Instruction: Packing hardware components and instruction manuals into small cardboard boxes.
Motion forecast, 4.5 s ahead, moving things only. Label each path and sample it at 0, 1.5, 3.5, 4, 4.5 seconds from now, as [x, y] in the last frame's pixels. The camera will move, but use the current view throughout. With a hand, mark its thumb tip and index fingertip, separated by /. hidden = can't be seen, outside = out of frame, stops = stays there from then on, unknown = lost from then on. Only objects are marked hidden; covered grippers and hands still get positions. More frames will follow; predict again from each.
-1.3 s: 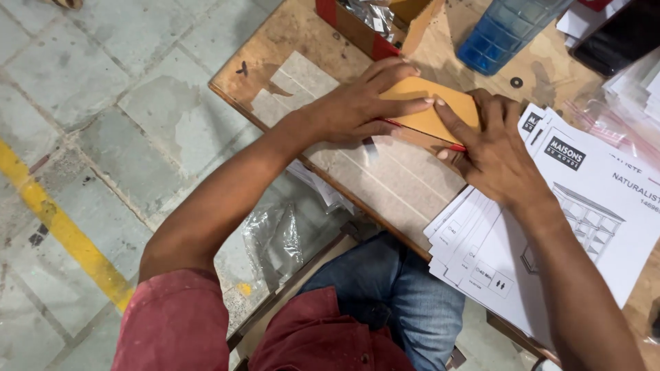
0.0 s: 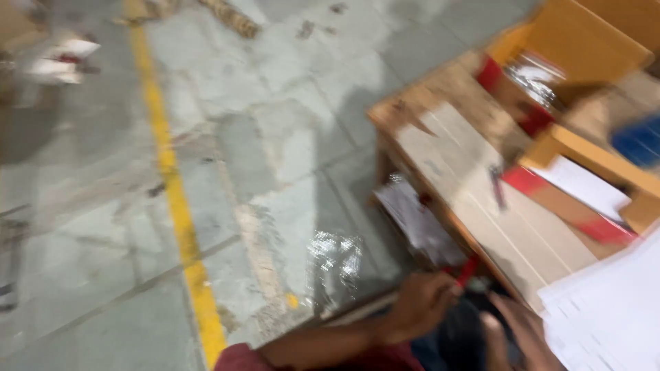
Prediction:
red ribbon: [467, 272] [485, 357] outside outside outside
left hand: [461, 289]/[457, 290] [418, 339]/[422, 337] [327, 221]/[320, 225] [338, 224]/[331, 225] outside
right hand: [494, 314]/[502, 294] outside/[574, 365] unknown

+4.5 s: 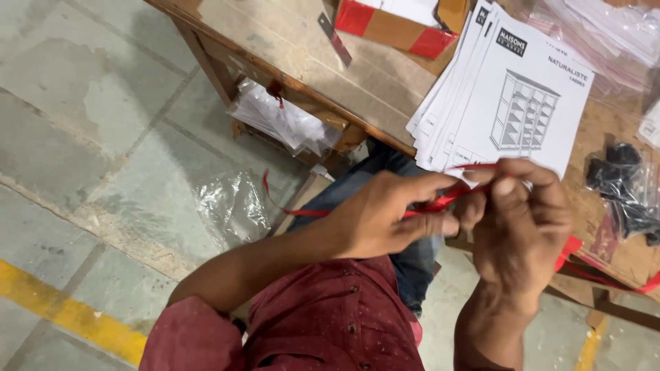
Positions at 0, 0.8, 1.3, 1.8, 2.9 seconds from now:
red ribbon: [438, 204] [351, 187] [295, 179] [265, 92] [268, 73]
left hand: [457, 234]/[465, 189] [350, 171]/[384, 172] [222, 102]/[270, 105] outside outside
right hand: [510, 185]/[507, 172] [369, 169]/[360, 180] [313, 203]/[306, 206] [292, 182]/[286, 178] [286, 198]/[278, 211]

